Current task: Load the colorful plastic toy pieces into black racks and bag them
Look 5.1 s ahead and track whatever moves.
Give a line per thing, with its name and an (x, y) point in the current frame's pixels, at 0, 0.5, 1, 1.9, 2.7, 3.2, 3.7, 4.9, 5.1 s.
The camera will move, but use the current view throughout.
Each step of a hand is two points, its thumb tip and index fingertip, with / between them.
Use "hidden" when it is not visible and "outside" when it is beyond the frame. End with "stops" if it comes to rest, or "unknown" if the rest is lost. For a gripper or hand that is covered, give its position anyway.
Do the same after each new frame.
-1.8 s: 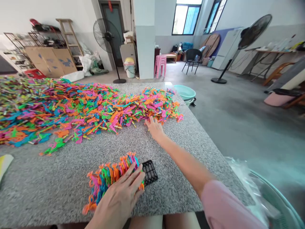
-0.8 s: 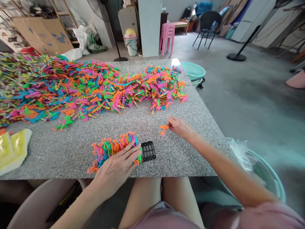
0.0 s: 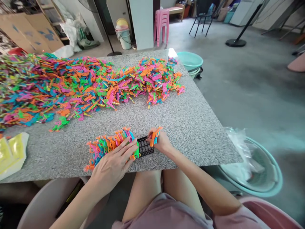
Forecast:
orange and blue toy piece: (154, 136) (133, 133) hidden hidden hidden hidden hidden hidden hidden
green and pink toy piece: hidden hidden (151, 99) (149, 143) hidden hidden hidden hidden hidden
orange and blue toy piece: hidden hidden hidden (153, 112) (153, 108) (148, 125) (152, 129) (135, 134) (135, 137)
right hand: (148, 140)/(148, 137) (135, 139)/(132, 138) (146, 110)/(147, 106) (144, 152)/(145, 151) (156, 123)/(149, 118) (152, 117)/(150, 118) (145, 136)/(142, 134) (136, 140)/(135, 139) (149, 121)/(141, 113)

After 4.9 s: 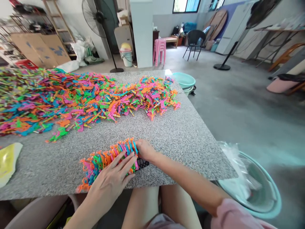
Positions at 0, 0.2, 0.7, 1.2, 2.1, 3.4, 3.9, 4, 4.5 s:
green and pink toy piece: hidden hidden (150, 124) (149, 129) (151, 130) (139, 161) (133, 164) (131, 164) hidden
left hand: (131, 171)/(139, 159) (131, 174)/(137, 160) (131, 172)/(136, 161) (131, 172)/(134, 160) (133, 169)/(134, 158) (132, 179)/(136, 156) (133, 177)/(134, 152) (133, 178)/(134, 151) (128, 179)/(132, 159)
right hand: (135, 154)/(133, 153) (148, 135)/(141, 127) (150, 138)/(145, 137) (133, 155)/(131, 156) (151, 126)/(151, 128) (137, 166)/(137, 165) (135, 165)/(132, 163) (134, 165)/(131, 163) (160, 133)/(156, 132)

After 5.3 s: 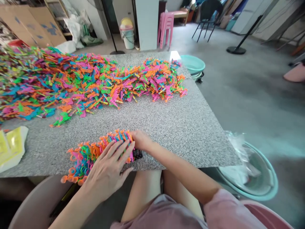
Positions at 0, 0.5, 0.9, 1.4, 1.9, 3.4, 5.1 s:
blue and orange toy piece: hidden hidden (165, 112) (165, 111) (142, 151) hidden hidden
pink and orange toy piece: hidden hidden (162, 118) (158, 120) (158, 120) (154, 130) (129, 140)
right hand: (128, 143)/(126, 143) (163, 100)/(168, 91) (166, 120)/(168, 116) (170, 119)/(167, 118) (139, 157)/(138, 154) (148, 135)/(146, 133) (176, 114)/(170, 110)

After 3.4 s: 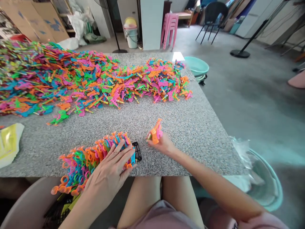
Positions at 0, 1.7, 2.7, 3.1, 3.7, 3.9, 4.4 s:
pink and orange toy piece: (156, 132) (130, 141) hidden hidden hidden hidden hidden
green and orange toy piece: hidden (179, 110) (153, 149) (139, 157) (135, 154) stops
pink and orange toy piece: hidden (187, 109) (181, 123) (181, 123) (182, 121) (180, 124) (140, 139)
right hand: (150, 137)/(148, 136) (180, 117)/(173, 111) (143, 157)/(142, 156) (140, 158)/(139, 155) (181, 123)/(174, 118) (180, 118)/(177, 119) (133, 145)/(131, 143)

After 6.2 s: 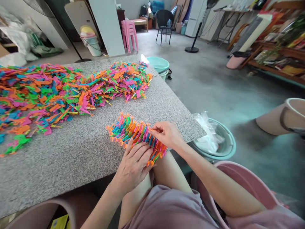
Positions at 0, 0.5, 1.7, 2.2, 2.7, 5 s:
black rack of colorful toys: (137, 140) (134, 144) (135, 140) (130, 141) (130, 141) (152, 192)
clear plastic bag: hidden hidden hidden (203, 127) (210, 132) (147, 111)
right hand: (149, 131)/(154, 137) (143, 131)/(151, 133) (157, 132)/(162, 117) (210, 144)/(213, 137) (200, 147)/(210, 151) (142, 148)/(140, 151)

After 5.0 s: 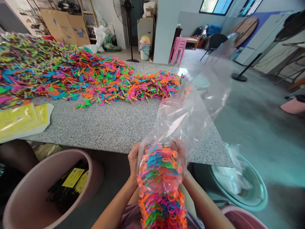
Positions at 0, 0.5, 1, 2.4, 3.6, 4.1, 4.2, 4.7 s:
black rack of colorful toys: (161, 190) (160, 189) (158, 189) (176, 195) outside outside stops
clear plastic bag: (183, 118) (173, 137) (160, 162) (177, 182) hidden outside stops

